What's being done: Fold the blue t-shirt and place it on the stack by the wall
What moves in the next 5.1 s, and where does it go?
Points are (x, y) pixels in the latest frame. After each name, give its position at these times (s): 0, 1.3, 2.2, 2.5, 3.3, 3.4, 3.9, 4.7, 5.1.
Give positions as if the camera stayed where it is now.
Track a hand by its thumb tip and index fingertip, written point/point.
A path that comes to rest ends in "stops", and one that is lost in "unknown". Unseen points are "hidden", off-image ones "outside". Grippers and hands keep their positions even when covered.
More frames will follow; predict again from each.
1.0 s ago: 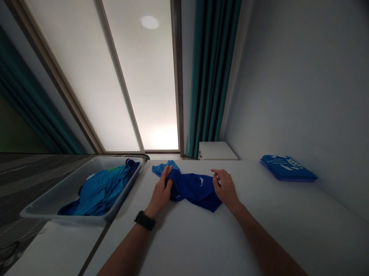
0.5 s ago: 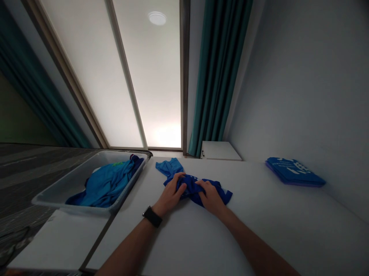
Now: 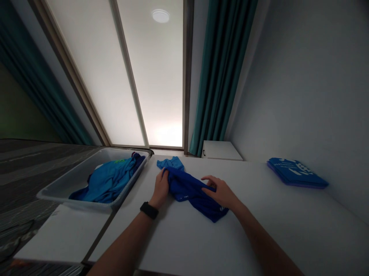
blue Yantai Marathon t-shirt: (191, 189) (193, 191) (188, 190) (188, 184) (194, 178) (197, 176) (201, 155) (201, 157) (198, 170)
left hand: (168, 169)/(172, 170) (194, 195)/(196, 174) (177, 174)/(180, 175) (164, 166)/(167, 170) (181, 174)/(185, 175) (189, 171)/(192, 172) (182, 145)/(185, 144) (179, 157)/(179, 158) (173, 182)/(180, 174)
right hand: (204, 189)/(202, 183) (205, 178)/(206, 190) (207, 190)/(199, 180) (218, 181)/(212, 176) (214, 177)/(206, 177) (212, 179)/(203, 179) (220, 151)/(214, 148) (229, 161)/(221, 159) (232, 191)/(224, 179)

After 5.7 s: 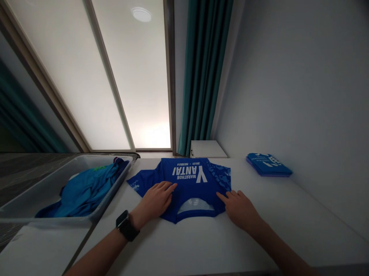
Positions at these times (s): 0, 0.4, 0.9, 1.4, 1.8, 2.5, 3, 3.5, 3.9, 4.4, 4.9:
blue Yantai Marathon t-shirt: (187, 182) (187, 180) (187, 182) (186, 188) (185, 189) (184, 191) (185, 191) (183, 183) (184, 169) (183, 164) (186, 179)
left hand: (170, 195)/(177, 185) (178, 189)/(178, 178) (177, 192)/(175, 180) (160, 180)/(161, 172) (149, 172)/(151, 172) (148, 180)/(146, 181) (149, 177)/(148, 178) (156, 158)/(156, 163) (154, 163)/(156, 163) (157, 162)/(159, 159) (153, 169)/(155, 167)
right hand: (227, 202)/(216, 194) (203, 187)/(197, 179) (205, 184)/(209, 175) (204, 194)/(207, 183) (205, 194)/(207, 183) (209, 189)/(208, 182) (210, 170)/(209, 165) (209, 162)/(206, 162) (216, 160)/(212, 155) (214, 158)/(210, 154) (225, 163)/(220, 162)

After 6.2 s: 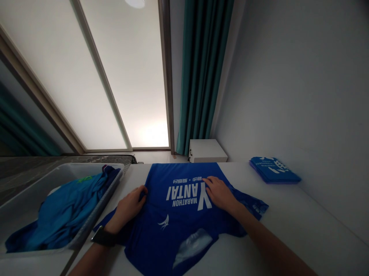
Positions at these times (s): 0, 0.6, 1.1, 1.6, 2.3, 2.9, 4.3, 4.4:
blue Yantai Marathon t-shirt: (186, 206) (175, 202) (169, 189) (178, 187) (175, 182) (175, 170) (182, 170) (181, 170)
left hand: (144, 196)/(146, 194) (143, 198)/(145, 196) (145, 196)/(145, 194) (143, 206)/(149, 205) (151, 199)/(152, 199) (154, 195)/(155, 185) (157, 161)/(158, 160) (157, 161)/(158, 160)
right hand: (208, 187)/(203, 179) (159, 190)/(158, 178) (165, 194)/(167, 180) (167, 197)/(168, 183) (164, 205)/(159, 192) unknown

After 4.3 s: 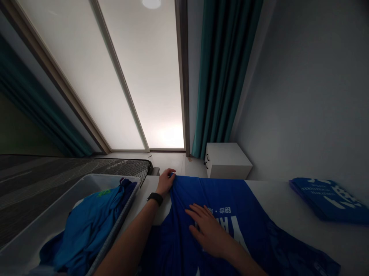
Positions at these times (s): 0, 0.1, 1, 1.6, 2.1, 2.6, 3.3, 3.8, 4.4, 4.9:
blue Yantai Marathon t-shirt: (214, 229) (213, 230) (226, 247) stops
left hand: (174, 174)/(175, 172) (174, 175)/(175, 172) (193, 188)/(194, 177) (177, 194)/(177, 181) (186, 196)/(187, 183) (188, 196)/(187, 183) (187, 193)/(184, 181) (186, 187)/(181, 175) (185, 189)/(180, 177) (183, 203)/(177, 189)
right hand: (191, 224)/(186, 209) (196, 215)/(191, 202) (225, 193)/(224, 182) (227, 191)/(229, 181) (242, 203)/(245, 192) (226, 191)/(227, 180) (227, 201)/(229, 188) (227, 193)/(228, 184) (230, 192)/(234, 181) (232, 206)/(236, 192)

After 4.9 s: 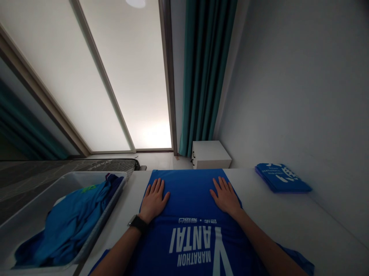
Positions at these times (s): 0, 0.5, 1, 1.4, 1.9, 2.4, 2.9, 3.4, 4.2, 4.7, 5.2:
left hand: (169, 192)/(164, 181) (169, 185)/(165, 176) (170, 176)/(168, 168) (179, 194)/(176, 182) (182, 201)/(180, 187) (184, 202)/(183, 188) (189, 223)/(186, 204) (185, 229)/(187, 211) (197, 268)/(197, 234) outside/(192, 243) (218, 248)/(221, 223)

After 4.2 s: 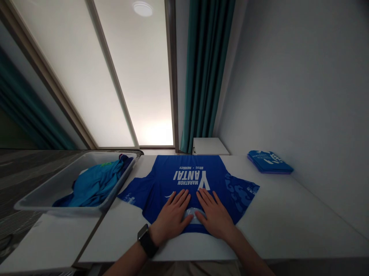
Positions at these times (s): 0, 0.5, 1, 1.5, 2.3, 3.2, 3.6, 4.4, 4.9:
left hand: (192, 216)/(193, 195) (184, 221)/(188, 199) (209, 203)/(212, 187) (225, 187)/(225, 178) (223, 186)/(225, 182) stops
right hand: (194, 211)/(196, 193) (199, 212)/(199, 195) (225, 204)/(223, 192) (226, 207)/(228, 192) (255, 186)/(256, 183) (241, 198)/(232, 197) (250, 184)/(244, 182) (241, 169)/(237, 169) (241, 171)/(238, 169)

